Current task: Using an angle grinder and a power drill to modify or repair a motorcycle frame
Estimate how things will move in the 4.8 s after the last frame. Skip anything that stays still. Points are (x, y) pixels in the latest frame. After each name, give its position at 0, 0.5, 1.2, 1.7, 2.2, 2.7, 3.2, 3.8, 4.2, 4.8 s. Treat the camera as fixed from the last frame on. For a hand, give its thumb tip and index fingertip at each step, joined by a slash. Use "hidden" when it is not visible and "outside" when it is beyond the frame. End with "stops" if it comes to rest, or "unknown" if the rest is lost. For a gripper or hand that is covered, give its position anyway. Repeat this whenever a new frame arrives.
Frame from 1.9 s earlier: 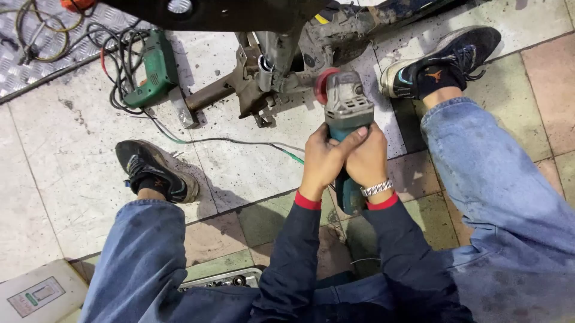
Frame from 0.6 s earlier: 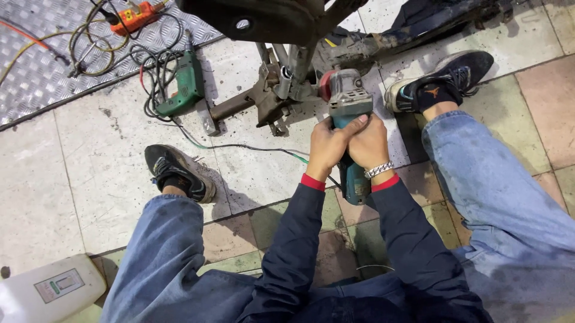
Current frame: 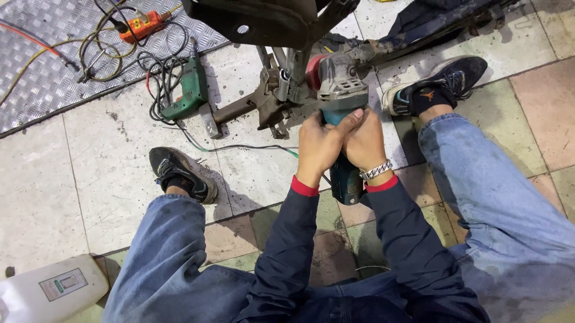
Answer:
teal angle grinder with red cup brush: (343, 108) (338, 140) (312, 154) (314, 152) (317, 150) (318, 152) (312, 155) (321, 147) stops
left hand: (364, 109)/(340, 117) (357, 150)/(334, 148) (324, 161)/(311, 155) (333, 155)/(312, 152) (334, 155)/(313, 152) (334, 159)/(308, 149) (330, 157)/(313, 152) (330, 157)/(321, 146) (326, 160)/(319, 146) (320, 160)/(317, 147)
right hand: (346, 106)/(340, 115) (320, 148)/(331, 138) (305, 162)/(316, 156) (317, 158)/(312, 154) (313, 160)/(316, 153) (310, 161)/(314, 155) (302, 163)/(309, 157) (304, 153)/(323, 146) (305, 154)/(324, 144) (304, 156)/(327, 144)

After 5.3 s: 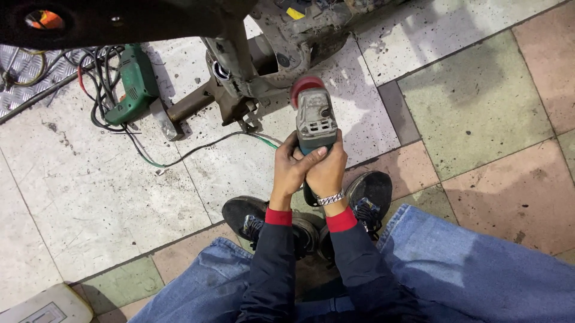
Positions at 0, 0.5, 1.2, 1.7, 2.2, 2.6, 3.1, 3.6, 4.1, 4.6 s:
teal angle grinder with red cup brush: (316, 136) (320, 132) (320, 130) (316, 135) (306, 143) (299, 146) (303, 146) stops
left hand: (327, 152)/(318, 133) (331, 147)/(319, 133) (333, 143)/(317, 133) (330, 150)/(313, 143) (319, 158)/(306, 148) (313, 161)/(300, 151) (316, 162)/(298, 151) (319, 162)/(299, 151) (319, 161)/(300, 150) (316, 160)/(302, 147)
right hand: (294, 146)/(319, 131) (297, 142)/(320, 128) (297, 141)/(318, 127) (297, 146)/(317, 133) (290, 154)/(309, 138) stops

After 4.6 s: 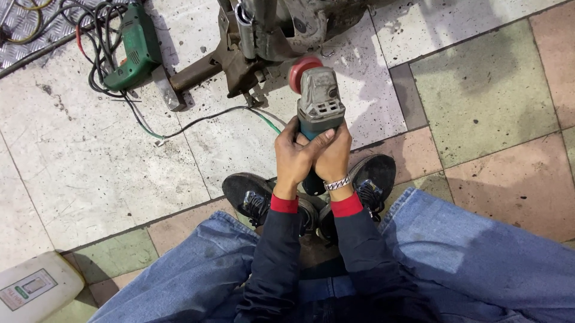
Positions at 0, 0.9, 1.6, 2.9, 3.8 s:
teal angle grinder with red cup brush: (321, 118) (314, 122) (310, 125) (315, 119) (317, 117)
left hand: (335, 132)/(318, 121) (329, 134)/(316, 121) (322, 139)/(310, 122) (326, 136)/(316, 121) (327, 135)/(316, 120)
right hand: (311, 124)/(320, 114) (303, 126)/(317, 116) (295, 130)/(310, 120) (298, 127)/(315, 119) (297, 128)/(316, 118)

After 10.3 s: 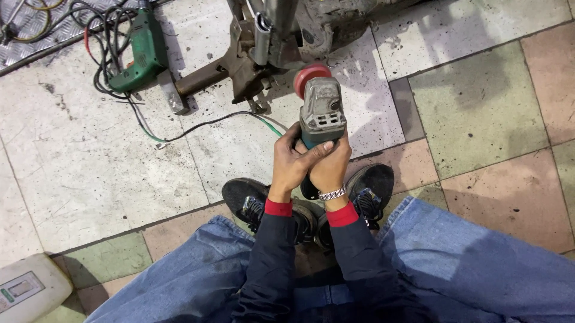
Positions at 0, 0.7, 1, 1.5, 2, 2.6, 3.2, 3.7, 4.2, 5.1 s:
teal angle grinder with red cup brush: (323, 127) (320, 126) (323, 125) (321, 126) (321, 126) (319, 127) (320, 127) (321, 126) (284, 154) (295, 145)
left hand: (335, 146)/(322, 130) (339, 141)/(323, 125) (341, 141)/(323, 126) (339, 142)/(321, 124) (337, 143)/(320, 125) (337, 144)/(320, 123) (337, 143)/(320, 125) (340, 143)/(311, 129) (308, 168)/(277, 153) (318, 157)/(297, 136)
right hand: (302, 136)/(316, 124) (307, 138)/(319, 129) (308, 137)/(319, 128) (308, 137)/(318, 127) (309, 136)/(318, 125) (310, 135)/(319, 124) (311, 134)/(318, 122) (310, 134)/(317, 124) (272, 170)/(277, 162) (301, 152)/(290, 145)

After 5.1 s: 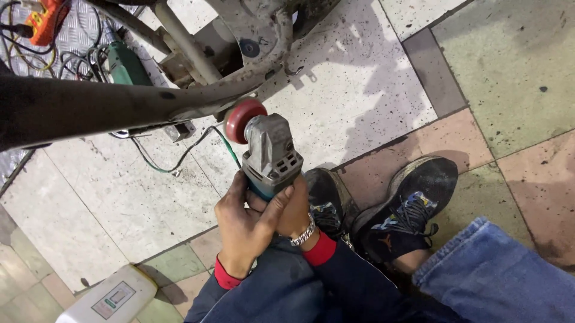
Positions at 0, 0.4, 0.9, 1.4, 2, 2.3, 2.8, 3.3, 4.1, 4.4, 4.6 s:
left hand: (288, 193)/(261, 168) (291, 193)/(261, 189) (285, 196)/(250, 172) (284, 197)/(252, 172) (285, 194)/(253, 175) (285, 194)/(252, 171) (284, 192)/(252, 170) (284, 191)/(251, 165) (279, 198)/(250, 171) stops
right hand: (286, 170)/(277, 159) (273, 175)/(271, 160) (257, 187)/(262, 174) (263, 182)/(264, 166) (268, 174)/(265, 163) (266, 175)/(270, 156) (264, 173)/(273, 149) (255, 175)/(265, 154) (252, 180)/(258, 163) (251, 181)/(259, 159) (251, 181)/(261, 155)

